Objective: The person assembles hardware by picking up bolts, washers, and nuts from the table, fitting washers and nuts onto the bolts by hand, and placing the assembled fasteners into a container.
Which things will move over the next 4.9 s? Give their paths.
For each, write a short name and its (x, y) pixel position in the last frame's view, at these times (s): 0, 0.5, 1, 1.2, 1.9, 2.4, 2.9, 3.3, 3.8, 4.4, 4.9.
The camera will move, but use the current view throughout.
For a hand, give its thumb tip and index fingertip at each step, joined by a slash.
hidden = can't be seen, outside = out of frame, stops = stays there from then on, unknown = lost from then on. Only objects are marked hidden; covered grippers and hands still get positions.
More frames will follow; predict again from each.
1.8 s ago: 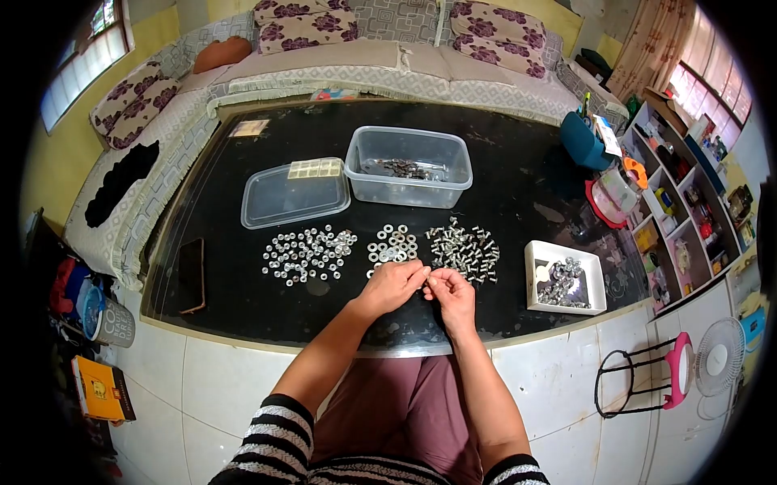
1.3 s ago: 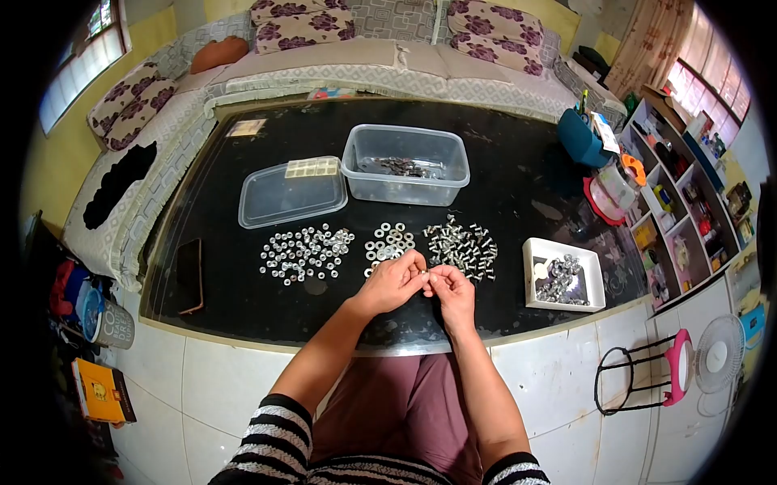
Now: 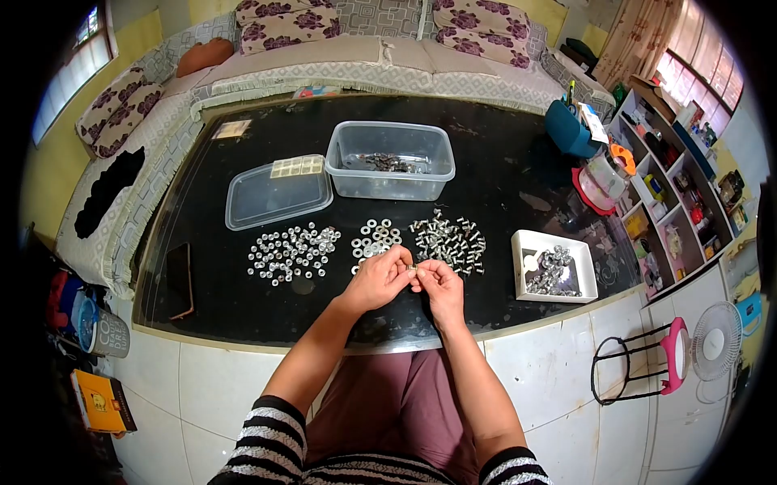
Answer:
small silver bolt: (414, 269) (415, 268) (414, 268) (414, 268) (413, 269) (413, 269) (408, 273) (409, 272) (412, 269) (469, 251) (478, 230)
small silver nut: (409, 268) hidden hidden hidden hidden (282, 244) hidden hidden hidden hidden hidden
flat silver washer: hidden hidden hidden hidden (415, 269) (416, 270) (412, 273) (405, 271) (387, 258) hidden hidden
left hand: (413, 269)/(404, 270) (410, 269)/(404, 265) (412, 270)/(406, 267) (412, 266)/(402, 271) (379, 253)/(377, 240) (288, 252)/(285, 236) (409, 283)/(404, 261) (408, 277)/(409, 265) (385, 269)/(382, 248) (401, 251)/(401, 245) (400, 254)/(402, 248)

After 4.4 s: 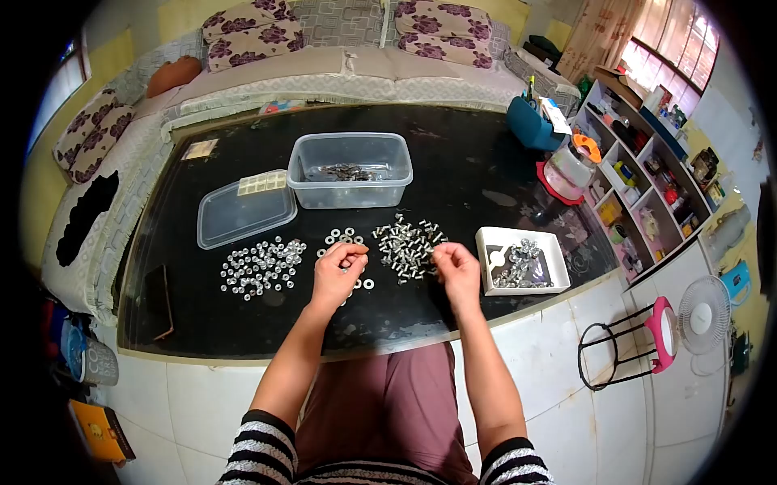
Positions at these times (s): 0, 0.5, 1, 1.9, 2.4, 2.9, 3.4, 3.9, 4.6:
small silver bolt: (431, 252) (440, 231) hidden hidden hidden hidden hidden hidden hidden
silver bolt with washer and nut: hidden hidden (514, 251) (489, 249) (378, 266) stops
left hand: (364, 258)/(363, 251) (363, 260)/(365, 254) (368, 264)/(370, 259) (369, 265)/(370, 261) (374, 270)/(379, 262) (369, 261)/(377, 255) (370, 259)/(372, 271) (368, 255)/(374, 270) (372, 257)/(378, 275)
right hand: (436, 253)/(434, 252) (446, 233)/(445, 232) (519, 251)/(518, 247) (495, 249)/(495, 251) (383, 268)/(387, 266) stops

